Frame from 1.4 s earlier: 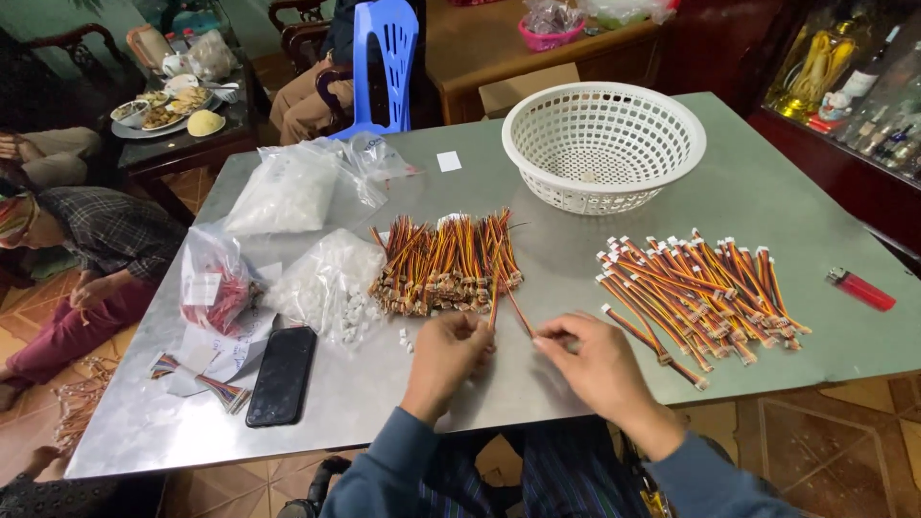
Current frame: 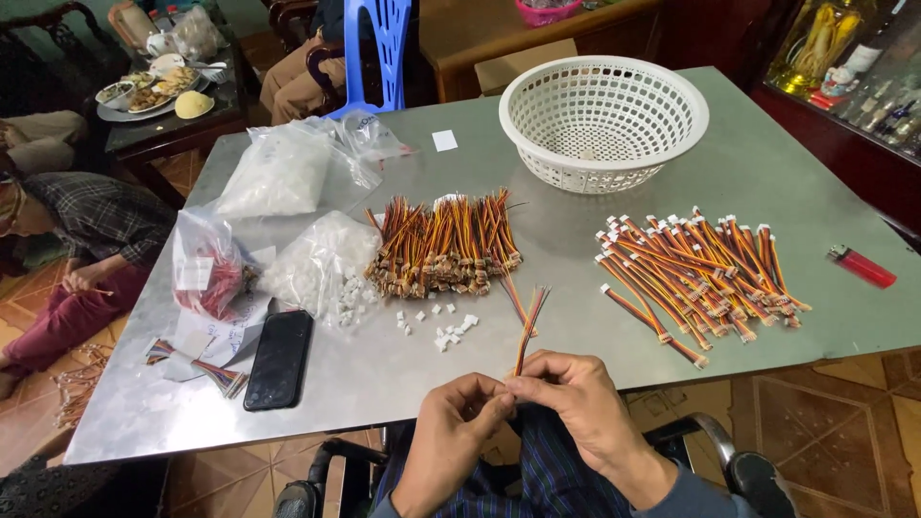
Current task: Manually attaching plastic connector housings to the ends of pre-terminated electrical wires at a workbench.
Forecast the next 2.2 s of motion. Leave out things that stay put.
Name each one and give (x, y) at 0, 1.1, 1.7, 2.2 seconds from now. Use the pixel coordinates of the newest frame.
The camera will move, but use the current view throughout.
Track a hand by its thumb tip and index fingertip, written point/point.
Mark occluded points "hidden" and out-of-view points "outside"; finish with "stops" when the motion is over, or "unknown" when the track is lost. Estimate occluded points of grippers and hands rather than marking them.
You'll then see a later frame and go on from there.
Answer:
red, yellow and black wire harness: (527, 332) (553, 474) (572, 410) (568, 407)
left hand: (513, 394)/(511, 410) (521, 394)/(518, 401) (447, 355)/(434, 339) (411, 337)/(413, 337)
right hand: (504, 383)/(509, 391) (514, 417)/(544, 425) (533, 375)/(536, 380) (531, 374)/(536, 389)

